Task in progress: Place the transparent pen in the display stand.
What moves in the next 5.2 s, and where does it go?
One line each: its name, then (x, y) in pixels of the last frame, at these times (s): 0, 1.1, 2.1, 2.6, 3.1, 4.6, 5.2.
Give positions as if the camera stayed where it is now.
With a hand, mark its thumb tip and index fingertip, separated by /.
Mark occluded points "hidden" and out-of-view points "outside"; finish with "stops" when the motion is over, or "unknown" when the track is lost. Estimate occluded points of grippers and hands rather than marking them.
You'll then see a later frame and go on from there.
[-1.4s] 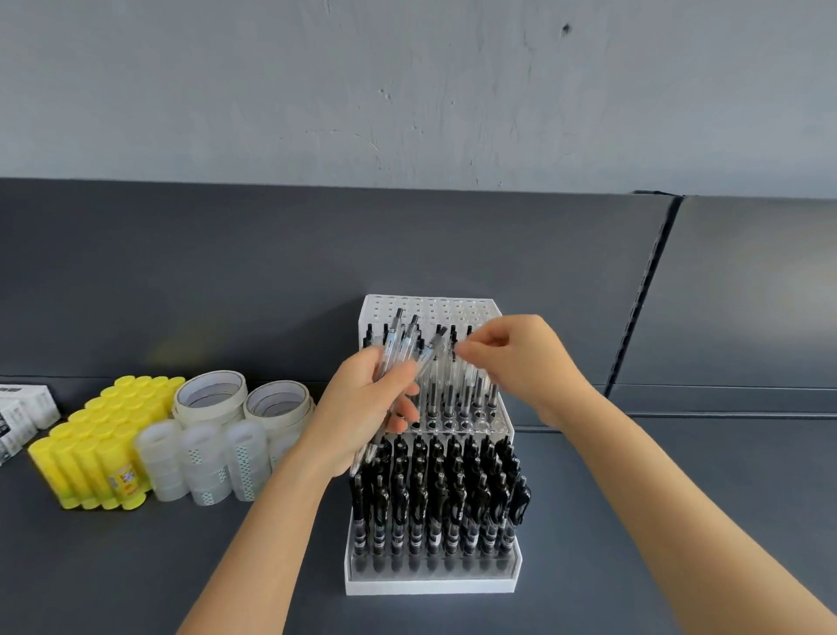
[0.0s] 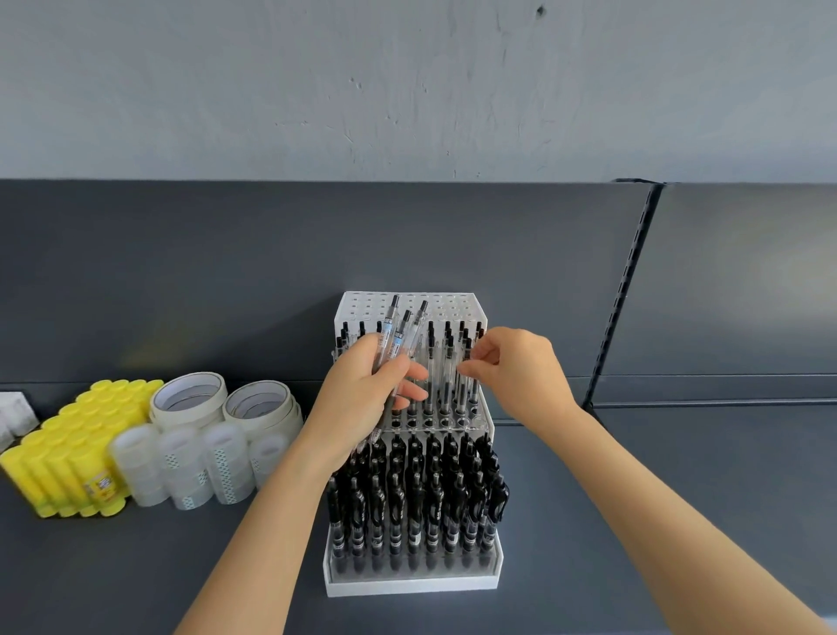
transparent pen: (385, 340) (402, 332) (322, 333) (301, 355) (314, 362) (345, 384) (343, 385)
transparent pen: (396, 346) (412, 341) (398, 347) (383, 358) (384, 361) (360, 384) (361, 385)
transparent pen: (412, 338) (487, 368) hidden hidden hidden (479, 374) (479, 374)
left hand: (403, 352)/(415, 351) (420, 340)/(434, 337) (338, 329)/(350, 356) (304, 341)/(321, 331) (330, 367)/(324, 360) (346, 419)/(337, 398) (349, 407)/(340, 389)
right hand: (459, 360)/(475, 355) (495, 341)/(493, 337) (420, 327)/(417, 325) (397, 328)/(392, 326) (398, 332)/(393, 328) (369, 360)/(365, 362) (365, 375)/(364, 379)

